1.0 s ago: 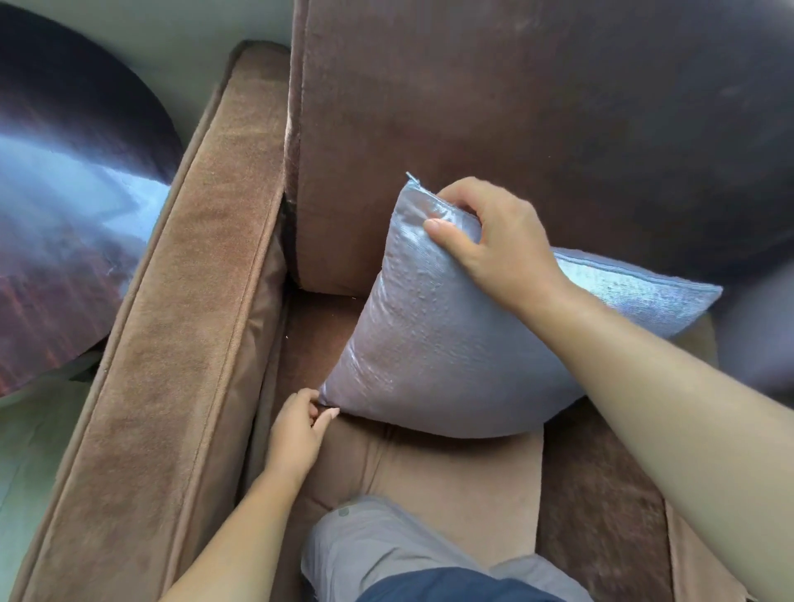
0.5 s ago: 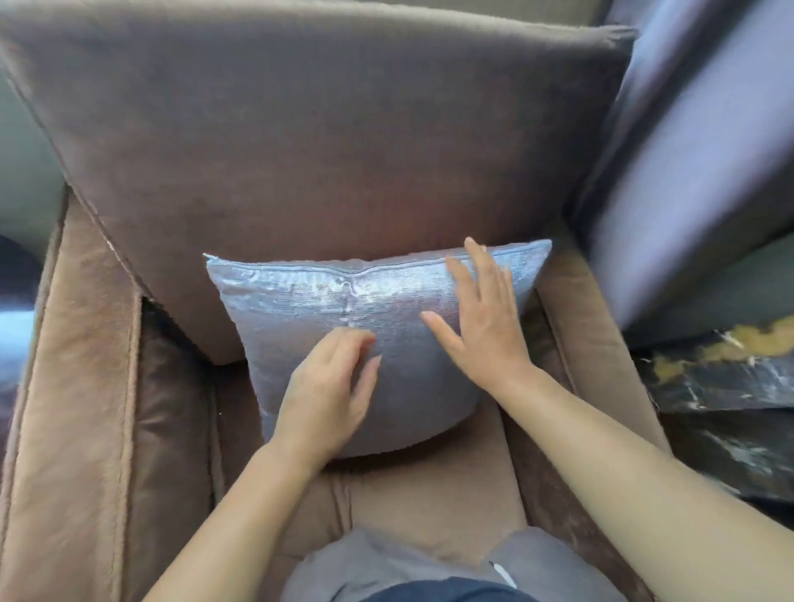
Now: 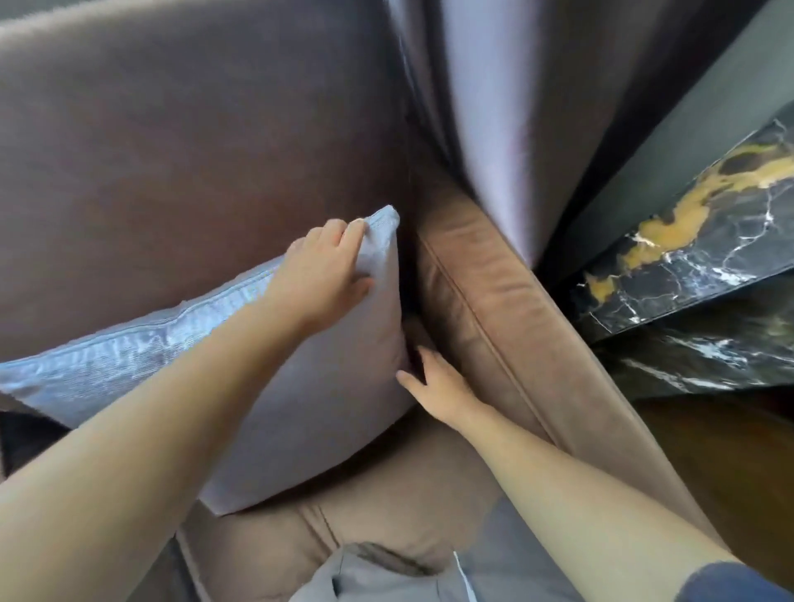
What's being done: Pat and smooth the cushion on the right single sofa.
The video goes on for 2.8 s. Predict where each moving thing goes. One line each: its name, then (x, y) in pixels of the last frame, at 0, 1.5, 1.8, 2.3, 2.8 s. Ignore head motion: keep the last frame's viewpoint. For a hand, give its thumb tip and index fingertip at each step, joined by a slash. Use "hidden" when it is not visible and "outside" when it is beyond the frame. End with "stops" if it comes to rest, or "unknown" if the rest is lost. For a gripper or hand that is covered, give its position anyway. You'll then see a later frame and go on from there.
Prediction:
silver-grey satin cushion: (267, 366) (280, 360) (283, 364) (269, 380) (233, 401)
left hand: (369, 281)/(359, 234) (327, 200)/(308, 216) (339, 201)/(318, 214) (314, 310)/(290, 263) (164, 423)/(100, 358)
right hand: (398, 370)/(420, 343) (423, 395)/(418, 393) (423, 403)/(418, 399) (395, 321)/(391, 309) (303, 353)/(294, 262)

